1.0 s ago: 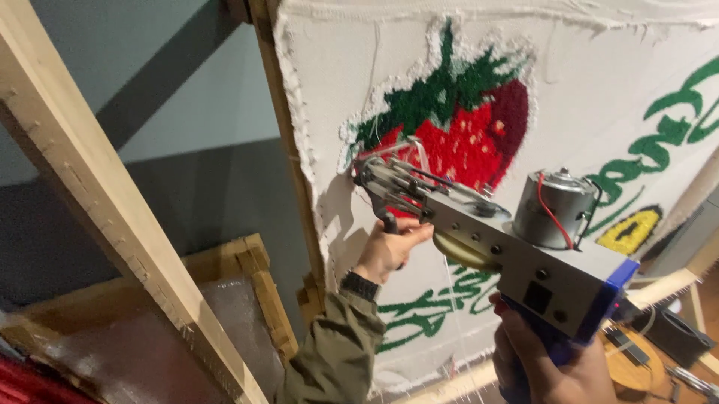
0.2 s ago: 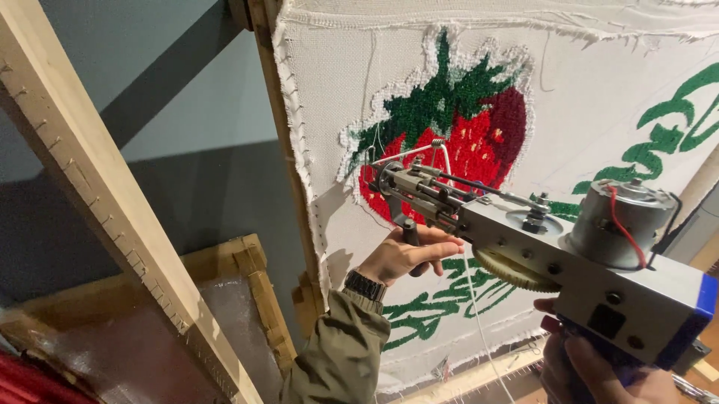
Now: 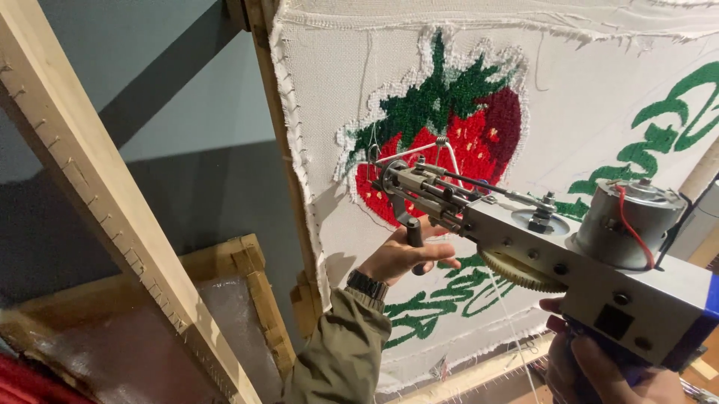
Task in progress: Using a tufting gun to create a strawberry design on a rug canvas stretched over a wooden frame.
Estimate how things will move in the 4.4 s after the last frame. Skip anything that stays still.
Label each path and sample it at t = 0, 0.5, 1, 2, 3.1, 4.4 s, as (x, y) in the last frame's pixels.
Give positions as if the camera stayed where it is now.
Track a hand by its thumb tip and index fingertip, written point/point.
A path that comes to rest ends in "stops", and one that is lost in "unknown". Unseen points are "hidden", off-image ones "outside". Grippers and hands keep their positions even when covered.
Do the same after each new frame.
silver and blue tufting gun: (556, 258) (579, 271) (572, 261) (510, 239) (536, 248) (392, 287)
white yarn strand: (494, 294) (474, 309) (468, 309) (442, 288) (483, 286) hidden
left hand: (451, 251)/(458, 227) (473, 268)/(484, 273) (461, 260)/(473, 267) (433, 233)/(441, 236) (440, 247)/(423, 251) (324, 334)/(349, 344)
right hand: (576, 334)/(550, 305) (604, 358)/(574, 320) (601, 337)/(569, 312) (523, 303)/(500, 295) (545, 326)/(518, 304) (454, 216)/(438, 229)

